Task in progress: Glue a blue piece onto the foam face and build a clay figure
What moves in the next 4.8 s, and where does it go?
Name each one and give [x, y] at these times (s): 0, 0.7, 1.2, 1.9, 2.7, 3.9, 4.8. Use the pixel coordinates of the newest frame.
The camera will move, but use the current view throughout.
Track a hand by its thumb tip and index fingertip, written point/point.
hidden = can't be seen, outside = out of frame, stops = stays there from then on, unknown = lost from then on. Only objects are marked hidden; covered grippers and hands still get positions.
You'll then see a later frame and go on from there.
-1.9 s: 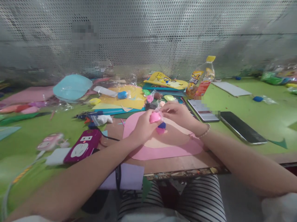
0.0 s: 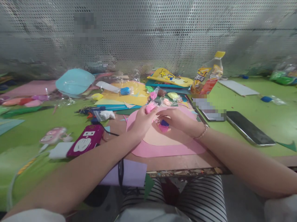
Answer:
pink clay in clear plastic bag: [150, 107] [150, 107] [151, 108] [151, 107] [157, 111] [159, 112] [163, 121]
left hand: [158, 108]/[152, 113] [158, 107]/[151, 114] [157, 108]/[150, 114] [157, 107]/[150, 114] [164, 113]/[159, 111] [163, 115]/[158, 109] [161, 111]/[155, 119]
right hand: [162, 118]/[155, 117] [168, 119]/[160, 123] [169, 120]/[158, 123] [168, 120]/[157, 123] [165, 108]/[165, 113] [161, 116]/[162, 110] [162, 118]/[166, 124]

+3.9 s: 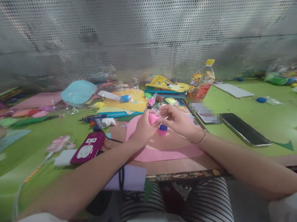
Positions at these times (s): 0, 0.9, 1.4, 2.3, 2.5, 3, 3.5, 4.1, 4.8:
pink clay in clear plastic bag: [154, 118] [157, 126] [160, 111] hidden hidden [171, 100] stops
black clay in clear plastic bag: [155, 106] [155, 106] [155, 106] [155, 106] [155, 106] [153, 108] [154, 110] [155, 116] [160, 119]
left hand: [161, 120]/[155, 115] [158, 116]/[153, 124] [152, 113]/[153, 114] [150, 114]/[150, 114] [150, 114]/[149, 113] [150, 115]/[149, 113] [150, 116]/[148, 112] [162, 122]/[155, 109] [153, 115]/[152, 118]
right hand: [158, 121]/[159, 115] [159, 123]/[163, 128] [167, 106]/[171, 114] unknown

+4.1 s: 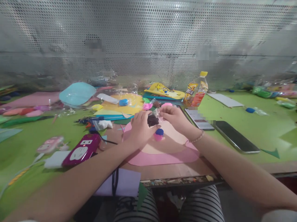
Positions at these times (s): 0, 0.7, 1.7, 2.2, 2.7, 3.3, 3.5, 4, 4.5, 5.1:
black clay in clear plastic bag: [153, 120] [156, 123] [154, 125] [155, 125] [154, 127] [155, 124] [155, 122] stops
left hand: [158, 126]/[153, 114] [151, 120]/[150, 122] [156, 122]/[154, 124] [158, 123]/[156, 122] [158, 123]/[156, 126] [154, 118]/[153, 121] [155, 126]/[154, 121] stops
right hand: [160, 115]/[158, 114] [161, 119]/[157, 120] [162, 122]/[161, 125] [162, 123]/[160, 126] [161, 129]/[158, 135] [161, 122]/[159, 125] [161, 122]/[158, 124] [161, 122]/[159, 125] [162, 123]/[161, 126] [163, 121]/[166, 126]

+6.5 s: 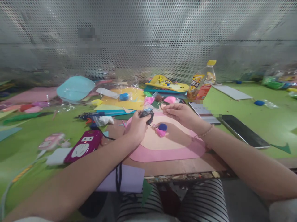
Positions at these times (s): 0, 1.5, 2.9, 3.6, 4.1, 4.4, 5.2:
black clay in clear plastic bag: hidden [144, 113] [145, 113] [153, 116] [154, 117] [155, 119] [152, 115]
right hand: [166, 110]/[166, 109] [155, 124]/[152, 126] [162, 124]/[153, 126] [165, 114]/[162, 116] [165, 115]/[165, 118] [165, 118]/[168, 123] [166, 107]/[166, 110]

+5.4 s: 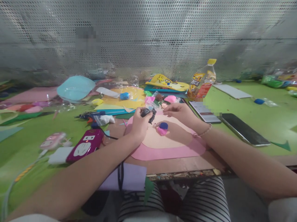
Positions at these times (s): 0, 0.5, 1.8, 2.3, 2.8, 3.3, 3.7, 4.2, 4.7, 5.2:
black clay in clear plastic bag: [148, 112] [151, 114] [157, 118] [148, 113] stops
left hand: [153, 113]/[147, 111] [155, 116]/[150, 112] [163, 120]/[158, 116] [152, 112]/[146, 111] stops
right hand: [164, 113]/[164, 113] [166, 109]/[167, 109] [166, 116]/[164, 118] [164, 111]/[166, 114] [163, 115]/[163, 113] [163, 115]/[163, 114] [163, 113]/[164, 115] [161, 117]/[163, 117] [160, 119]/[159, 122] [158, 122]/[158, 125]

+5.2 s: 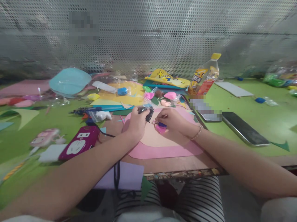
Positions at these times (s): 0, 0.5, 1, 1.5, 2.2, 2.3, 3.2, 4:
black clay in clear plastic bag: [146, 111] [146, 111] [146, 111] [146, 111] [146, 111] [146, 111] [146, 111] [153, 112]
left hand: [150, 110]/[145, 108] [150, 110]/[144, 108] [150, 110]/[145, 108] [150, 110]/[145, 109] [150, 110]/[145, 109] [150, 110]/[145, 109] [150, 110]/[145, 109] [156, 114]/[153, 111]
right hand: [157, 120]/[157, 123] [156, 116]/[158, 122] [162, 114]/[162, 122] [162, 114]/[158, 123] [160, 120]/[157, 123] [160, 120]/[157, 124] [161, 116]/[158, 124] [163, 108]/[162, 108]

